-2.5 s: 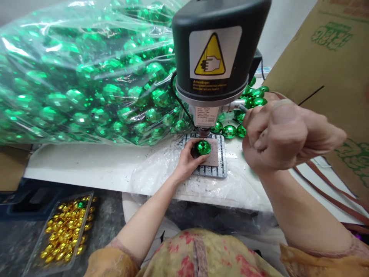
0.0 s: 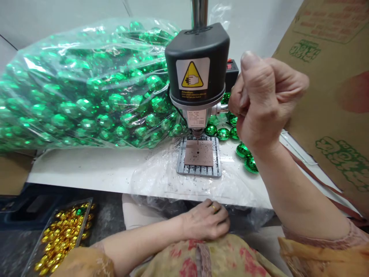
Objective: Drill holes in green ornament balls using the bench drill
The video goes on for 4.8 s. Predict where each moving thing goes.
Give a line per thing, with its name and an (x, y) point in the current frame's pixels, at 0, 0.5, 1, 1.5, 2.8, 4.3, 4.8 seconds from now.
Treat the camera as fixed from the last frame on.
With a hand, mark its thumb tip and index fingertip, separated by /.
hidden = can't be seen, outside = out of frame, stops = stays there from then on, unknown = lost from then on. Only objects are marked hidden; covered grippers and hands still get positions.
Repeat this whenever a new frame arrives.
metal drill feed lever: (229, 108) (230, 105) (232, 104) (230, 107) (231, 105) (223, 113) (224, 112)
green ornament ball: (223, 134) (212, 140) (200, 146) (188, 151) (199, 148) stops
right hand: (242, 56)/(245, 105) (240, 54)/(245, 105) (249, 52)/(245, 105) (250, 45)/(246, 105) (245, 54)/(247, 104) (234, 119)/(242, 146) (225, 125)/(246, 148)

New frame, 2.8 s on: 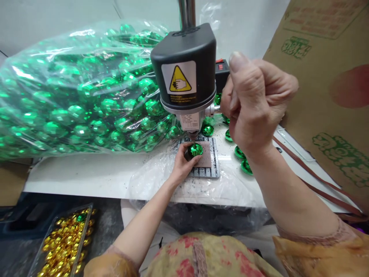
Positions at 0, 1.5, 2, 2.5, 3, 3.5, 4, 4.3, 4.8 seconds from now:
metal drill feed lever: (221, 109) (215, 116) (216, 115) (218, 112) (219, 107) (218, 108) (222, 107) (222, 107) (219, 111)
green ornament ball: (195, 151) (191, 150) (190, 150) (191, 149) (207, 219) hidden hidden hidden hidden
green ornament ball: (208, 130) (208, 130) (208, 130) (208, 130) (208, 130) (208, 131) (225, 136) (205, 171) (183, 154)
left hand: (202, 155)/(193, 144) (202, 156)/(193, 145) (201, 156)/(193, 144) (200, 155)/(192, 144) (211, 225)/(218, 220) (226, 134)/(225, 127) (240, 146)/(239, 138) (201, 168)/(201, 161) (181, 153)/(178, 146)
right hand: (232, 57)/(238, 107) (225, 124)/(237, 148) (218, 129)/(240, 151) unknown

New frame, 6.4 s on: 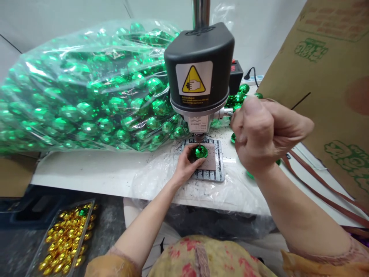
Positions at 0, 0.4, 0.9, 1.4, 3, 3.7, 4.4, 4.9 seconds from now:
metal drill feed lever: (231, 115) (229, 117) (229, 119) (231, 122) (244, 108) (241, 111) (243, 110) (238, 110)
green ornament ball: (234, 139) (234, 139) (234, 139) hidden hidden (189, 152) (197, 151) (201, 152)
left hand: (206, 158)/(199, 146) (205, 158)/(199, 145) (205, 159)/(199, 145) (206, 159)/(199, 146) (252, 158)/(251, 148) (187, 151)/(181, 143) (202, 155)/(195, 142) (207, 157)/(199, 145)
right hand: (247, 99)/(247, 141) (244, 113)/(245, 149) (236, 129)/(249, 156) (230, 135)/(247, 159) (237, 47)/(239, 92) (271, 22)/(253, 97) (260, 38)/(259, 98) (255, 40)/(256, 98)

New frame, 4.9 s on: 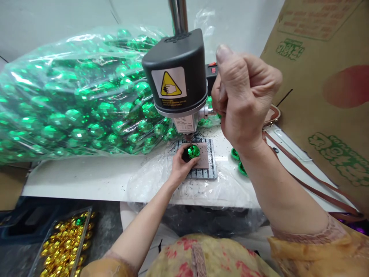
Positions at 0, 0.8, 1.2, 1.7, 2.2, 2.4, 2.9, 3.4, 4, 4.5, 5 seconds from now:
metal drill feed lever: (212, 110) (208, 116) (208, 118) (210, 120) (208, 116) (207, 114) (211, 116) (221, 109) (217, 111) (214, 113) (212, 112)
green ornament ball: (193, 152) (192, 152) (192, 152) (193, 152) (192, 151) (190, 154) (202, 216) hidden hidden hidden hidden
green ornament ball: (235, 154) (235, 154) (235, 154) (235, 154) (235, 154) (235, 154) (235, 154) (223, 159) (209, 166) (184, 164) (186, 149)
left hand: (199, 156)/(191, 145) (199, 157)/(191, 144) (199, 157)/(192, 145) (199, 158)/(192, 145) (200, 157)/(191, 144) (197, 158)/(188, 147) (208, 218)/(214, 212) (249, 157)/(250, 145) (199, 160)/(202, 153) (176, 159)/(180, 153) (189, 152)/(183, 141)
right hand: (218, 48)/(225, 99) (217, 110)/(224, 144) (218, 117)/(226, 147) (212, 130)/(235, 151) (212, 113)/(225, 143) (216, 71)/(224, 117) (220, 54)/(225, 109) (229, 44)/(227, 103) (222, 57)/(228, 107) (225, 54)/(226, 110) (225, 54)/(224, 110)

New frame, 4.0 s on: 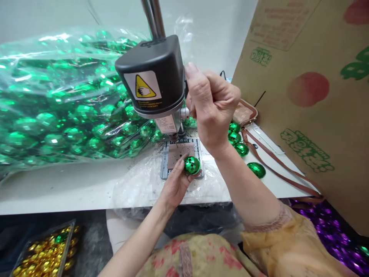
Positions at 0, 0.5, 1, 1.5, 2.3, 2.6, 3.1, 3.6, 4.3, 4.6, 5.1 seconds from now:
green ornament ball: (192, 165) (169, 165) (172, 150) (175, 149) (178, 152) (177, 152) (176, 153) (176, 153) (173, 156) (191, 212) hidden
left hand: (185, 160)/(188, 153) (163, 161)/(167, 155) (176, 153)/(170, 142) (181, 155)/(175, 144) (185, 158)/(177, 146) (185, 159)/(177, 147) (185, 159)/(178, 147) (185, 158)/(177, 147) (182, 162)/(173, 152) (189, 217)/(199, 214) (239, 184)/(245, 177)
right hand: (188, 65)/(199, 109) (186, 63)/(197, 112) (186, 64)/(196, 112) (187, 63)/(197, 109) (188, 81)/(197, 125) (190, 106)/(199, 140) (191, 121)/(203, 147) (190, 130)/(210, 150) (187, 69)/(197, 111) (189, 68)/(187, 104) (187, 63)/(195, 104)

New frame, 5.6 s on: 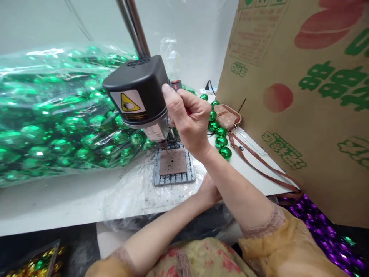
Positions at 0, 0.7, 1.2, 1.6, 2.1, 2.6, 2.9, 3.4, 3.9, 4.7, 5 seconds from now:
metal drill feed lever: (172, 121) (166, 123) (166, 122) (166, 123) (166, 125) (168, 128) (169, 129) (173, 131) (165, 126) (172, 122) (172, 122)
green ornament ball: (206, 162) (161, 157) (167, 156) (170, 159) (169, 159) (169, 159) (168, 160) (169, 160) (168, 186) hidden hidden
right hand: (164, 87)/(174, 118) (163, 91)/(177, 124) (162, 89)/(174, 124) (162, 91)/(176, 125) (168, 115)/(180, 144) (172, 128)/(183, 151) (171, 135)/(190, 155) (172, 144)/(192, 159) (162, 92)/(176, 125) (164, 90)/(176, 120) (164, 90)/(178, 121)

